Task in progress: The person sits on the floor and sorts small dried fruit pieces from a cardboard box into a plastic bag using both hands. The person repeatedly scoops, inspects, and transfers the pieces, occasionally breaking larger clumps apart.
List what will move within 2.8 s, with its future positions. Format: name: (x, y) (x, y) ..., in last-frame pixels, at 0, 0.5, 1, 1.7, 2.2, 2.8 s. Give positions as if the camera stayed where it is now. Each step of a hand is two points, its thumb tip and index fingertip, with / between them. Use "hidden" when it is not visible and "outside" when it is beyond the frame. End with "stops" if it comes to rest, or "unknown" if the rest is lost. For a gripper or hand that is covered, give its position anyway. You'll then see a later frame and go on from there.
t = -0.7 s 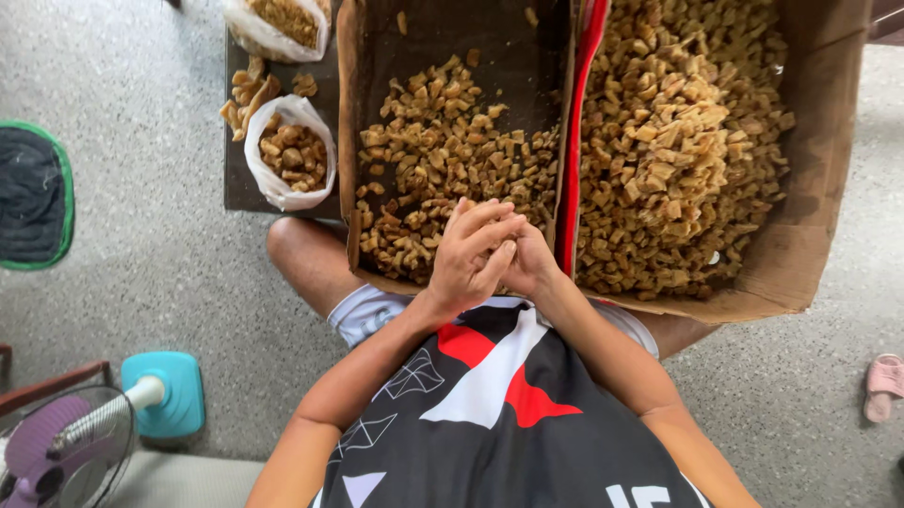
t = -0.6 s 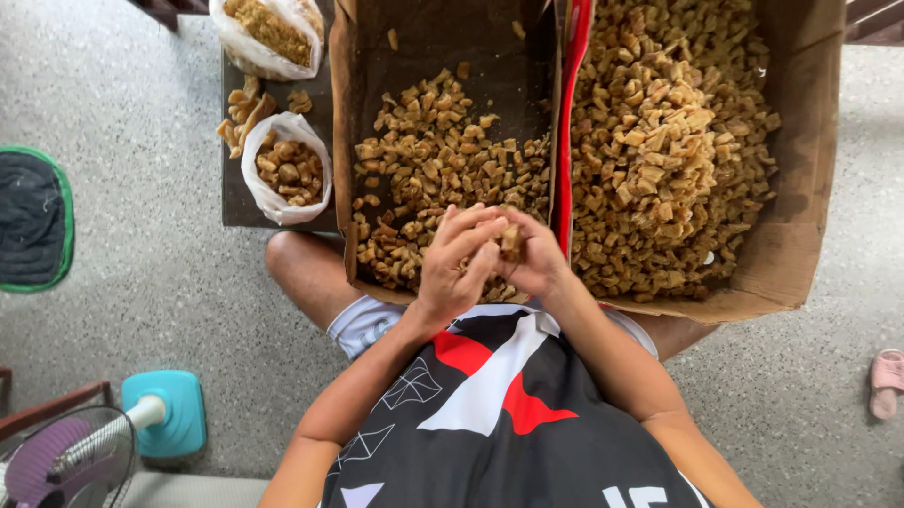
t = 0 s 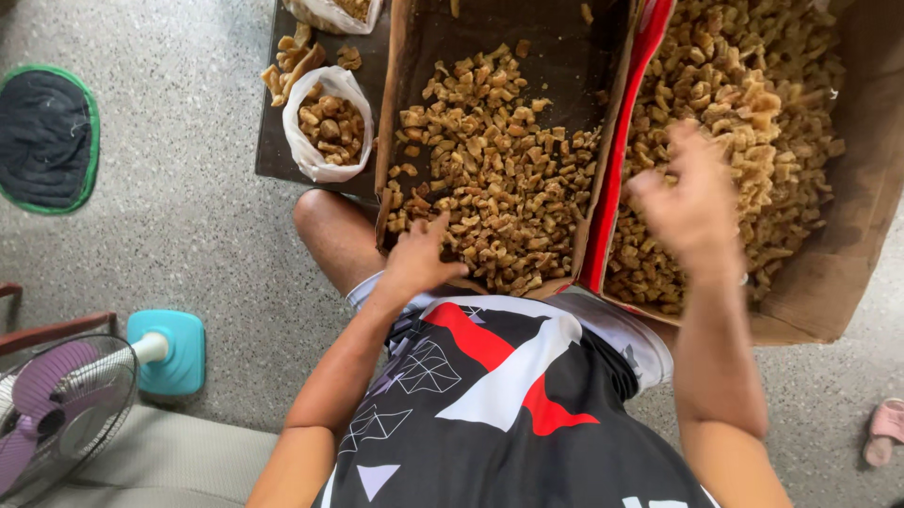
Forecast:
handful of dried fruit pieces: hidden (483, 215) (515, 229) (525, 229) (532, 239) (533, 243)
left hand: (460, 271)/(443, 213) (478, 223)/(474, 195) (464, 205)/(483, 206) (467, 211)/(495, 201) (486, 222)/(498, 214) (495, 218)/(506, 218)
right hand: (650, 190)/(687, 140) (485, 234)/(495, 195) (554, 194)/(522, 193) (569, 200)/(536, 192) (565, 203)/(525, 200) (561, 209)/(524, 219)

